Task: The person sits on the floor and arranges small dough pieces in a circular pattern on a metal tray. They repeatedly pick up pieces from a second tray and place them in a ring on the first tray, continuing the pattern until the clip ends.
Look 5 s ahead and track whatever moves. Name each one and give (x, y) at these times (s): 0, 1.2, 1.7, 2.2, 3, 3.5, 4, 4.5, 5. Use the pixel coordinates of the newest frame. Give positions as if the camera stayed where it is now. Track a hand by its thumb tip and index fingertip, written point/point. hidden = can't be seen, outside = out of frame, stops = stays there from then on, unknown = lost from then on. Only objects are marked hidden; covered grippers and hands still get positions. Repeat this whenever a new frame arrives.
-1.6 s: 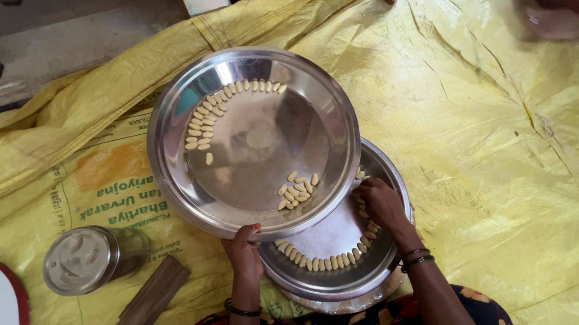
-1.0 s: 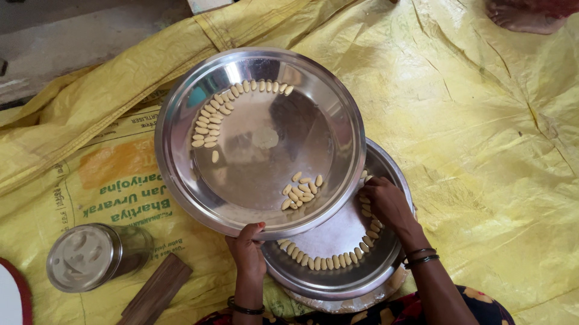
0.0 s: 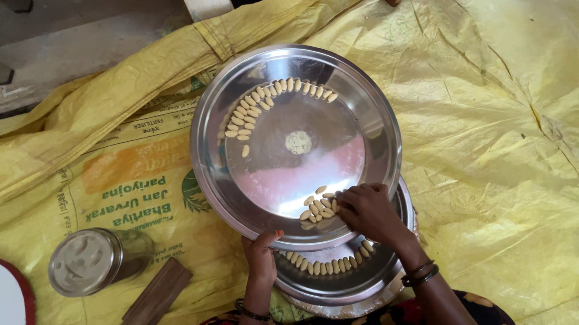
large steel tray with a round centre sticker: (296, 146) (259, 141) (261, 141) (275, 141) (286, 145) (269, 142) stops
small oval dough piece: (329, 196) (318, 187) (320, 188) (327, 194) (333, 200) hidden hidden hidden hidden
small oval dough piece: (321, 190) (298, 176) (299, 177) (307, 181) (314, 187) (304, 180) stops
left hand: (274, 232)/(268, 224) (257, 227)/(245, 215) (258, 227)/(250, 218) (264, 228)/(254, 220) (267, 231)/(261, 222) (260, 228)/(248, 217) (259, 227)/(248, 217) (258, 227)/(247, 218) (260, 228)/(252, 219)
right hand: (339, 209)/(339, 203) (370, 193)/(366, 188) (377, 200)/(362, 189) (341, 200)/(335, 194) (335, 217)/(331, 209) (386, 183)/(381, 177) (374, 187)/(363, 182) (375, 192)/(365, 183) (376, 174)/(372, 171)

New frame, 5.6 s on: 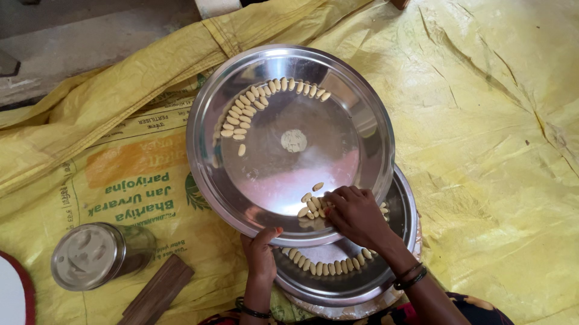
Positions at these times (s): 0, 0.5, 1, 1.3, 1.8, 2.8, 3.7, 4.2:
small oval dough piece: hidden hidden hidden (334, 195) (340, 183) (341, 180) (341, 182) (328, 194)
right hand: (328, 210)/(326, 197) (332, 210)/(327, 196) (335, 222)/(332, 217) (339, 223)/(337, 219) (395, 214)/(388, 202) (376, 229)/(372, 220) (372, 196)/(370, 191) (333, 181)/(337, 177)

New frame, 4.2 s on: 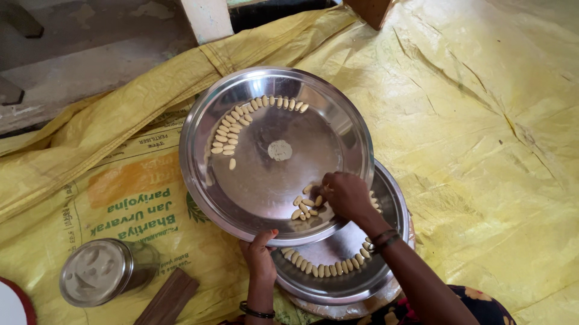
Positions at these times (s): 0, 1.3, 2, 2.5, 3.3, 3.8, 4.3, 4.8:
small oval dough piece: (318, 200) (367, 230) hidden hidden hidden hidden hidden hidden
right hand: (323, 188)/(326, 184) (368, 232)/(366, 226) (333, 203)/(332, 201) (315, 198)/(319, 194) (365, 234)/(360, 229) (362, 233)/(358, 230) (369, 202)/(367, 200) (307, 196)/(302, 192)

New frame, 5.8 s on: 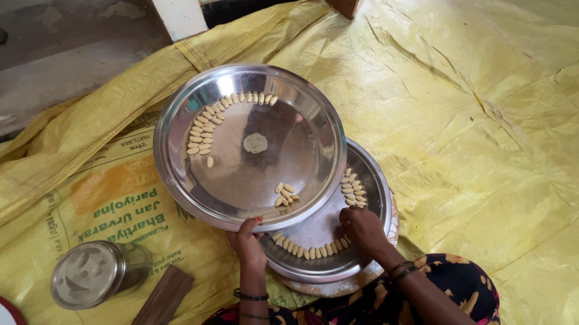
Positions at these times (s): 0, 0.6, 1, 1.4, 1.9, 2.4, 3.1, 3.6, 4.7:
right hand: (342, 225)/(341, 221) (338, 229)/(341, 228) (339, 224)/(344, 223) (297, 189)/(292, 184) (286, 192)/(285, 186) (351, 213)/(350, 210) (341, 231)/(340, 231) (342, 226)/(341, 219) (293, 203)/(283, 191)

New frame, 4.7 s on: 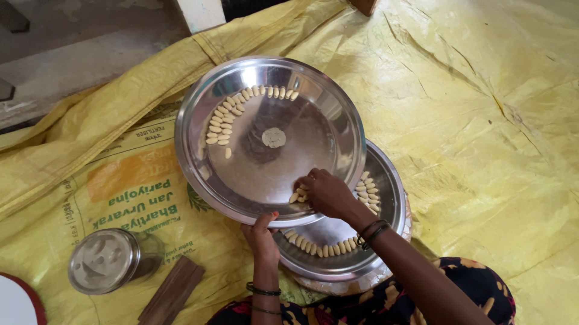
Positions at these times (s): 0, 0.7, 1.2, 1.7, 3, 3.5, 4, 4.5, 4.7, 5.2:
right hand: (308, 199)/(298, 186) (358, 206)/(356, 202) (346, 226)/(351, 229) (357, 191)/(359, 188) (353, 226)/(351, 225) (346, 220)/(352, 226) (360, 200)/(363, 202) (296, 198)/(291, 194) (292, 204)/(292, 200) (300, 209)/(293, 205)

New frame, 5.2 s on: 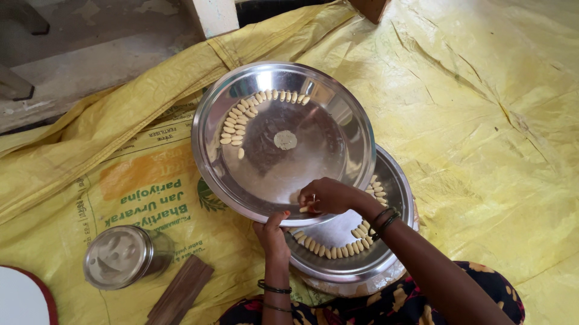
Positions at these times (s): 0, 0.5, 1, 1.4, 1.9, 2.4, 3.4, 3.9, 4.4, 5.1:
large steel tray with a round centre sticker: (284, 144) (268, 146) (260, 151) (263, 149) stops
left hand: (282, 213)/(278, 209) (275, 211)/(268, 208) (274, 216)/(261, 212) (274, 214)/(261, 211) (274, 214)/(262, 210) (276, 213)/(266, 210) stops
right hand: (310, 210)/(303, 207) (386, 169)/(374, 168) (359, 224)/(358, 224) (355, 231)/(360, 234) (356, 232)/(352, 230) (342, 223)/(344, 220) (357, 234)/(350, 239) (347, 220)/(344, 223) (343, 227)/(344, 231) (347, 233)/(351, 231)

